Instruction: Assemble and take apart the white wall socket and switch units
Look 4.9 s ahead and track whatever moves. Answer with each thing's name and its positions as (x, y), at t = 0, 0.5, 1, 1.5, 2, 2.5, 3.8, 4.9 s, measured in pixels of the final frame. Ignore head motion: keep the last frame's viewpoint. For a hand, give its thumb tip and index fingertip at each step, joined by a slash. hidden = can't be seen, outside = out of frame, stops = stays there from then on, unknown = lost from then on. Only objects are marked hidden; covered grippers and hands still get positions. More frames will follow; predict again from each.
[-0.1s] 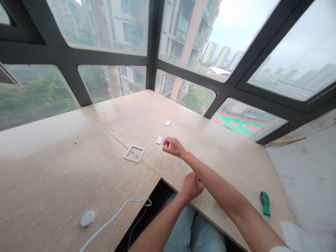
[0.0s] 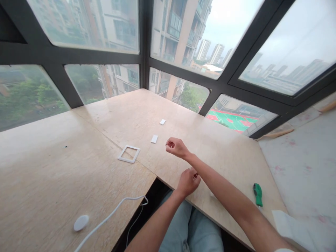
small metal screw: (166, 145) (228, 170) (249, 192) (240, 187) (236, 186) (235, 187) (235, 189) (234, 189)
left hand: (198, 177)/(200, 180) (200, 175)/(202, 176) (202, 176)/(202, 176) (217, 187)/(213, 174) (228, 202)/(227, 176) (228, 200)/(227, 178) stops
right hand: (168, 147)/(167, 147) (227, 172)/(226, 172) (250, 197)/(246, 192) (241, 194)/(238, 188) (238, 193)/(235, 187) (239, 194)/(235, 187) (238, 192)/(233, 187) (237, 191)/(231, 187)

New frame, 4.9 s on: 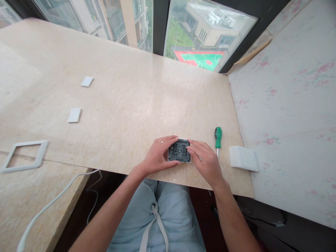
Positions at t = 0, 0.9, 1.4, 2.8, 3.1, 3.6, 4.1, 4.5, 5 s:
green-handled screwdriver: (218, 141) (218, 141) (218, 141) (215, 145) (229, 146) (222, 147) (218, 146) (216, 146) (214, 153)
right hand: (190, 150)/(184, 148) (190, 154)/(185, 149) (197, 156)/(192, 149) (216, 138)/(216, 135) (234, 143)/(230, 133) (216, 148)/(226, 138) (212, 147)/(222, 138) (202, 149)/(240, 130) (227, 152)/(222, 134)

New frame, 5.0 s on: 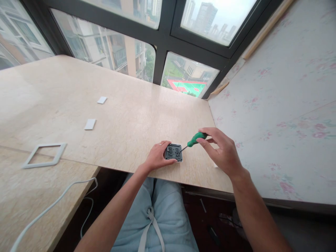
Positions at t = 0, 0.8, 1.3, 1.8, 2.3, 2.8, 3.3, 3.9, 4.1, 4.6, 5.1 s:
right hand: (200, 139)/(197, 131) (195, 135)/(196, 130) (194, 137)/(195, 130) (192, 136)/(193, 128) (193, 135)/(199, 126) (190, 136)/(195, 131) (189, 136)/(200, 136) (189, 136)/(199, 136) (192, 144)/(189, 129) (187, 138)/(193, 123) (194, 137)/(190, 123)

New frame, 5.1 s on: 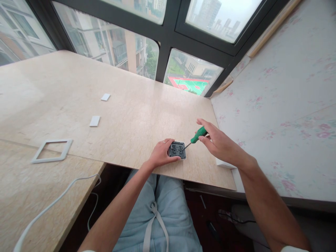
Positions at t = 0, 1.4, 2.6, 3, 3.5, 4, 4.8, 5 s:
green-handled screwdriver: (196, 138) (196, 141) (199, 140) (198, 138) (199, 140) (199, 141) (207, 143) (207, 143)
right hand: (200, 135)/(195, 122) (200, 139)/(194, 130) (196, 137)/(210, 136) (199, 136)/(201, 129) (197, 135)/(208, 134) (196, 135)/(205, 137) (210, 136)/(214, 140) (210, 136)/(214, 140)

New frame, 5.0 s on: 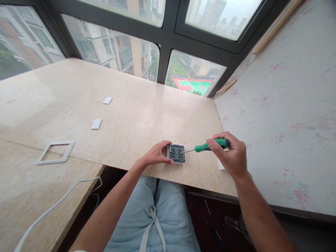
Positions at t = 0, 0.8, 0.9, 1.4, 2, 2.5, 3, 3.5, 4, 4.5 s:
green-handled screwdriver: (205, 147) (189, 139) (186, 138) (171, 129) (171, 129) (173, 131) (175, 132) (174, 131) (181, 132) (178, 131)
left hand: (174, 163)/(174, 144) (176, 148)/(173, 131) (182, 146)/(179, 128) (175, 133)/(170, 121) (175, 132)/(171, 122) (177, 133)/(173, 123) (179, 134)/(174, 124) (176, 136)/(173, 120) (187, 132)/(186, 128) (183, 126)/(182, 123)
right hand: (208, 140)/(213, 144) (182, 135)/(191, 139) (177, 134)/(187, 138) (182, 151)/(183, 138) (175, 163)/(176, 147) stops

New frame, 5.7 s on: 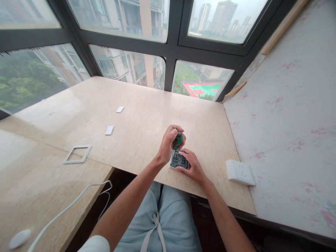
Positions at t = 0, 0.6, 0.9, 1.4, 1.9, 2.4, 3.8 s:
green-handled screwdriver: (177, 142) (177, 142) (171, 139) (172, 141) (175, 138) (176, 133) (180, 132)
left hand: (177, 131)/(181, 134) (176, 129)/(183, 139) (179, 134)/(175, 137) (171, 129)/(176, 138) (173, 125)/(182, 133) (178, 122)/(180, 125) (181, 122)/(188, 126)

